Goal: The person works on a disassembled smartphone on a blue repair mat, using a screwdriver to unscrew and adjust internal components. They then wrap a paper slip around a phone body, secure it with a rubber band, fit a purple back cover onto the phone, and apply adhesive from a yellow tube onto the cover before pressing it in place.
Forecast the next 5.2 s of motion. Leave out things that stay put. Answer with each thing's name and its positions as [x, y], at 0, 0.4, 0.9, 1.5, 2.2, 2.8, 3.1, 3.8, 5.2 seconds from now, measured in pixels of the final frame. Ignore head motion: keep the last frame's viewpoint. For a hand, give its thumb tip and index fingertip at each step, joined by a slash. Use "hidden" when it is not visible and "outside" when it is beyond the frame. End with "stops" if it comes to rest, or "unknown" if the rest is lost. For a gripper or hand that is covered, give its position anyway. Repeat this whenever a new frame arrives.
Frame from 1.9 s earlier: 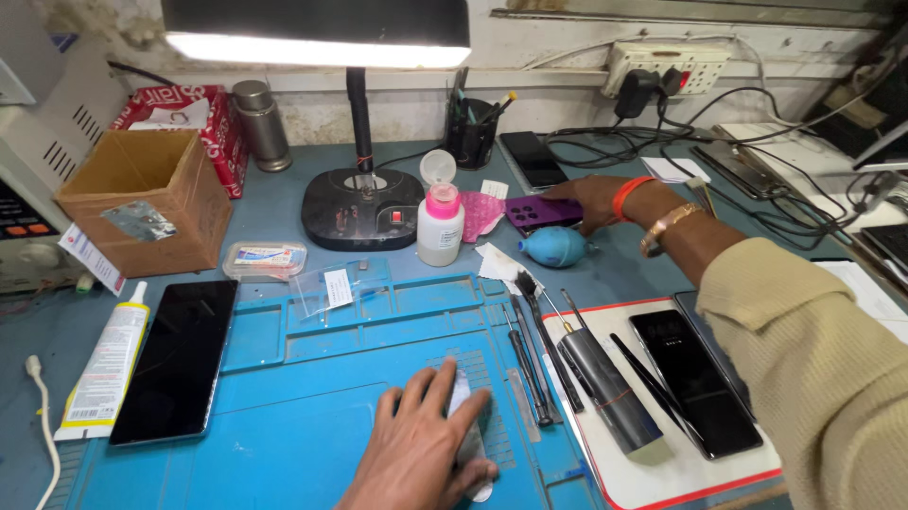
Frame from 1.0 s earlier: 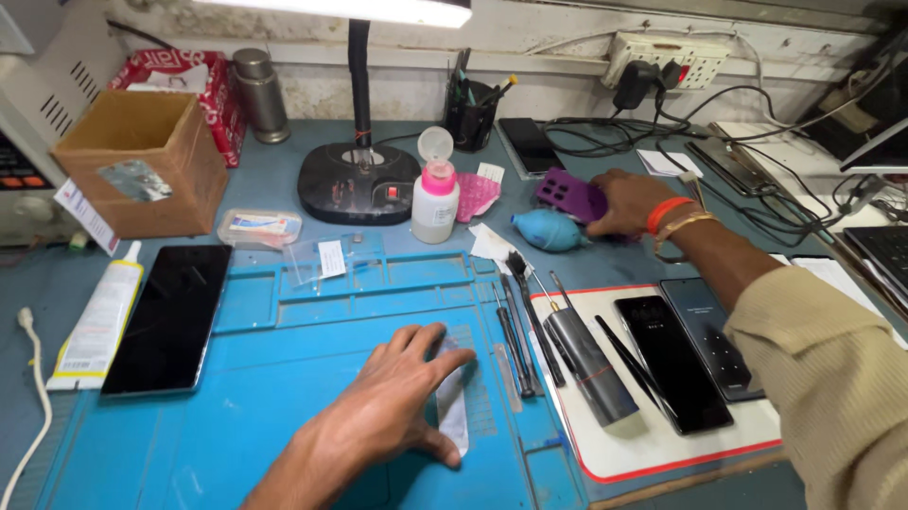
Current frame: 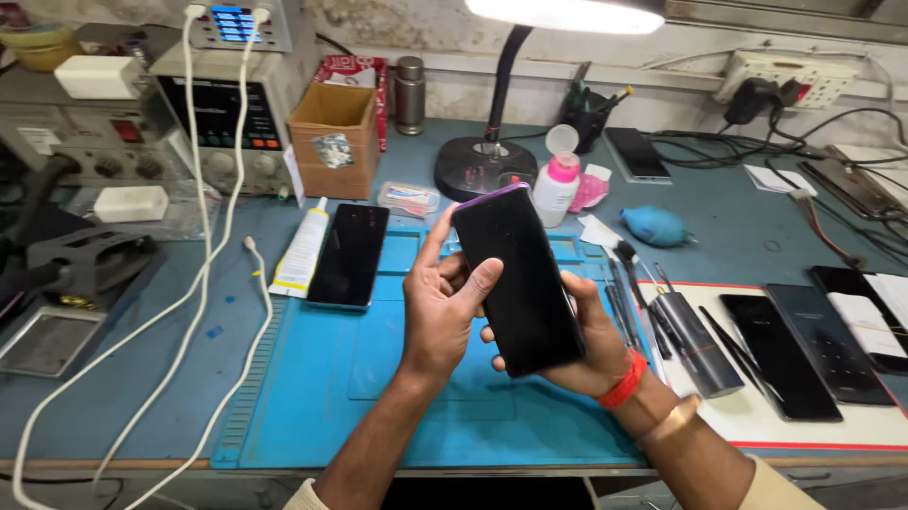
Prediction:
purple phone back cover: [511, 272] [506, 283] [513, 308] [511, 310] stops
smartphone body with exposed internals: [518, 280] [509, 291] [512, 316] [511, 316] [505, 317] [501, 317] [499, 319] [475, 312] [463, 308]
left hand: [499, 261]/[456, 202] [496, 279]/[457, 211] [503, 307]/[465, 230] [468, 284]/[469, 237] [462, 284]/[466, 240] [460, 286]/[463, 242] [465, 286]/[465, 238] [487, 304]/[460, 228] [426, 270]/[447, 225]
right hand: [570, 269]/[497, 272] [555, 284]/[488, 288] [560, 301]/[485, 303] [552, 293]/[474, 310] [549, 297]/[470, 315] [547, 299]/[472, 306] [545, 307]/[476, 306] [531, 326]/[499, 300] [518, 328]/[495, 292]

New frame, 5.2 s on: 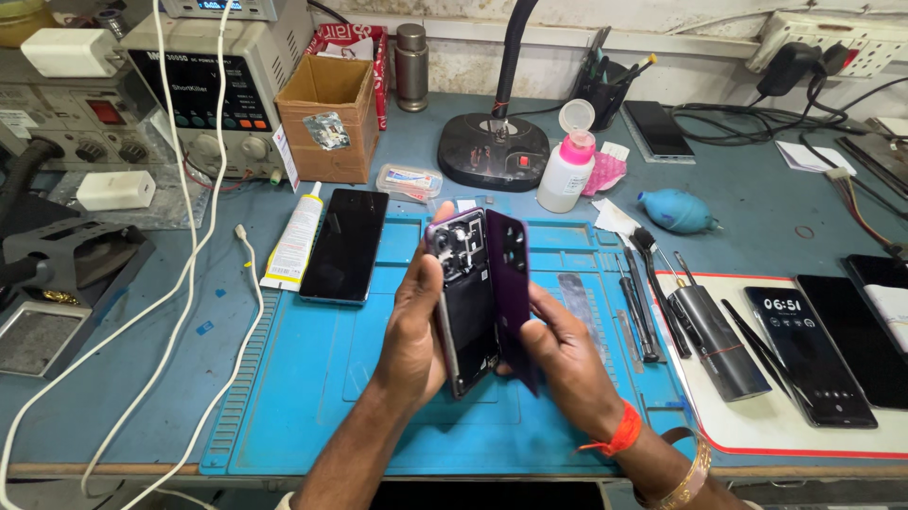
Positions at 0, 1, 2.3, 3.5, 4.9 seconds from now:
purple phone back cover: [512, 297] [472, 329] [468, 349] [484, 301] [502, 291]
smartphone body with exposed internals: [467, 300] [468, 324] [470, 345] [488, 354] [488, 354]
left hand: [427, 262]/[450, 211] [434, 257]/[469, 235] [450, 356]/[439, 274] [443, 317]/[424, 262] [325, 228]/[303, 184]
right hand: [525, 322]/[502, 281] [457, 344]/[473, 260] [508, 382]/[478, 309] [527, 285]/[516, 269] [563, 289]/[559, 247]

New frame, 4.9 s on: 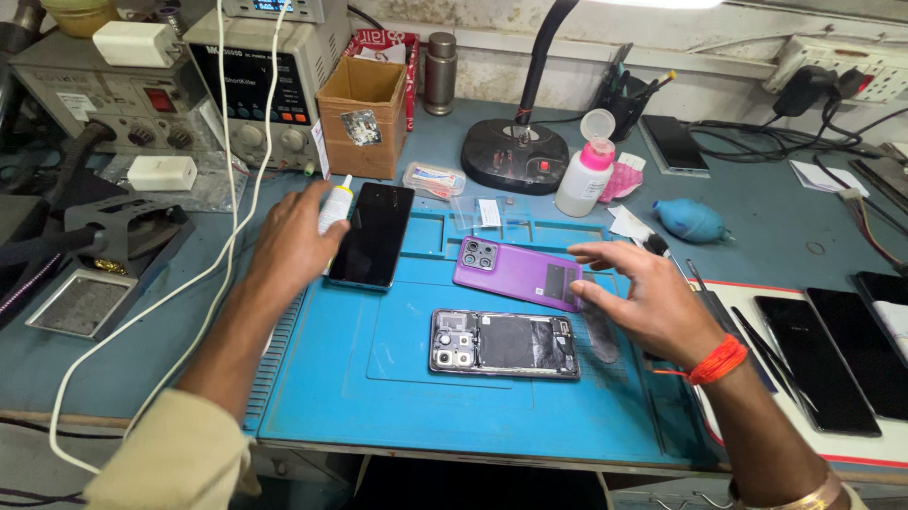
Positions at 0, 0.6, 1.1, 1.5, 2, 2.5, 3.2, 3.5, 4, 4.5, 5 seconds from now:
yellow and white adhesive tube: [329, 222] [364, 228] [517, 279] [501, 314] [510, 317] [516, 335] [487, 331] [503, 335] [485, 327] [515, 337] [513, 283]
left hand: [349, 221]/[331, 179] [367, 231]/[358, 178] [469, 257]/[491, 247] [501, 278]/[502, 262] [502, 269]/[511, 246] [497, 268]/[515, 251] [479, 267]/[483, 257] [493, 270]/[495, 264] [493, 281]/[493, 254] [522, 314]/[545, 278] [496, 308]/[492, 251]
right hand: [577, 290]/[574, 250] [567, 297]/[568, 247] [504, 309]/[490, 251] [549, 267]/[516, 242] [530, 257]/[523, 238] [532, 269]/[522, 246] [498, 272]/[490, 250] [509, 273]/[506, 261] [508, 292]/[490, 264] [522, 332]/[502, 322] [538, 269]/[516, 265]

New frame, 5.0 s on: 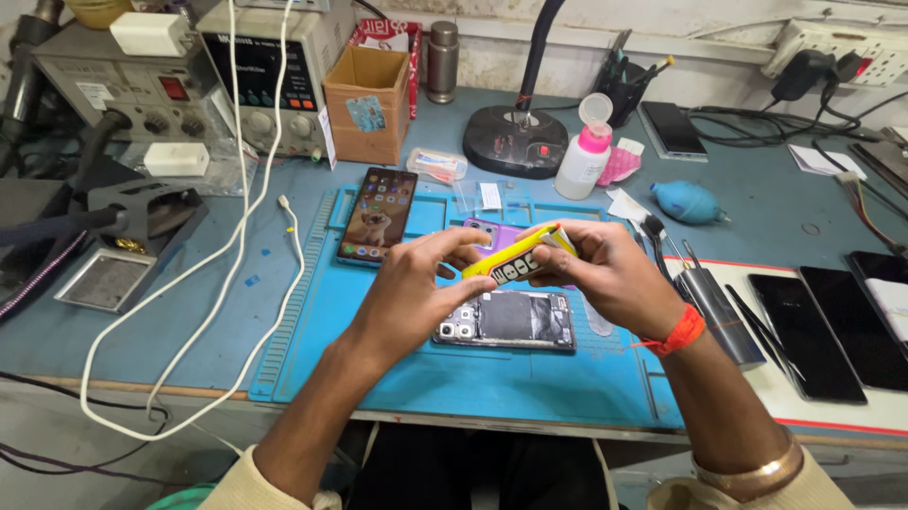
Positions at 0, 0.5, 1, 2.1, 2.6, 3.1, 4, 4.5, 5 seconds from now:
yellow and white adhesive tube: [512, 261] [520, 255] [520, 256] [514, 255] [512, 258] [487, 269] [488, 278] [482, 276] [498, 259]
left hand: [497, 287]/[493, 233] [465, 279]/[467, 259] [460, 277]/[463, 262] [456, 274]/[459, 262] [457, 279]/[459, 250] [477, 295]/[473, 257] [485, 302]/[481, 262] [483, 297]/[478, 259] [439, 279]/[441, 267]
right hand: [538, 249]/[516, 247] [550, 242]/[527, 245] [551, 241]/[529, 248] [546, 243]/[519, 246] [543, 245]/[518, 248] [526, 252]/[498, 257] [521, 258]/[515, 260] [517, 267]/[500, 261] [530, 243]/[521, 242]

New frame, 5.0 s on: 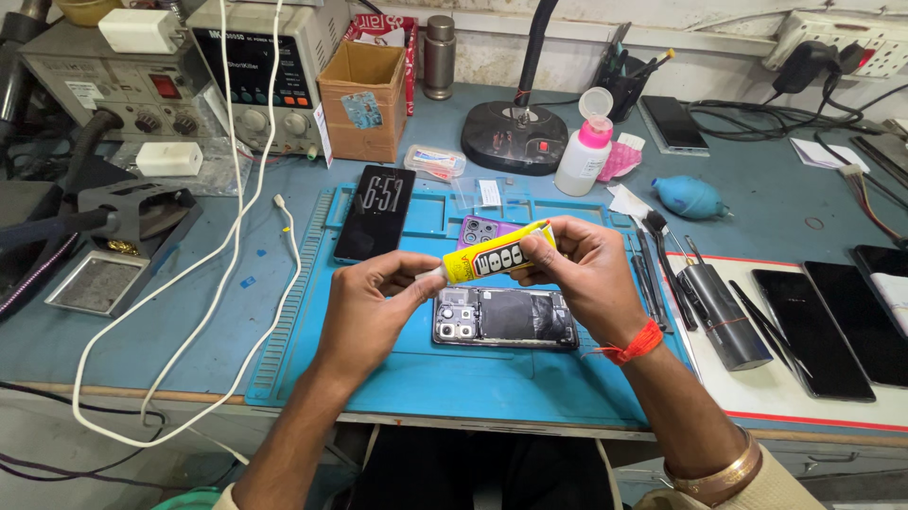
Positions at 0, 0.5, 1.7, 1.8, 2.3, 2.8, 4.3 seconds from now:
yellow and white adhesive tube: [498, 256] [503, 257] [507, 253] [507, 252] [506, 253] [502, 258] [392, 248]
left hand: [438, 277]/[440, 265] [446, 276]/[446, 270] [448, 278]/[447, 259] [448, 273]/[447, 267] [442, 277]/[445, 268] [442, 275]/[443, 263] [395, 229]/[375, 185]
right hand: [530, 239]/[521, 239] [535, 244]/[525, 242] [543, 242]/[530, 238] [543, 240]/[530, 236] [540, 242]/[528, 238] [535, 245]/[524, 243] [511, 258]/[502, 237]

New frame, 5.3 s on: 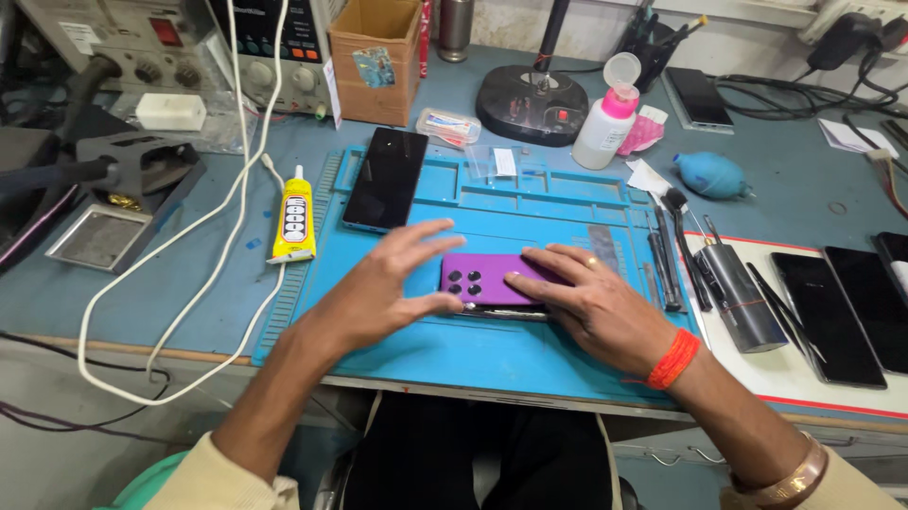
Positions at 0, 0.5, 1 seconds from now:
smartphone body with exposed internals: [505, 305] [513, 296] [520, 290]
left hand: [456, 308]/[457, 246] [458, 333]/[468, 280] [435, 304]/[412, 206]
right hand: [548, 311]/[506, 275] [552, 329]/[519, 287] [698, 300]/[729, 175]

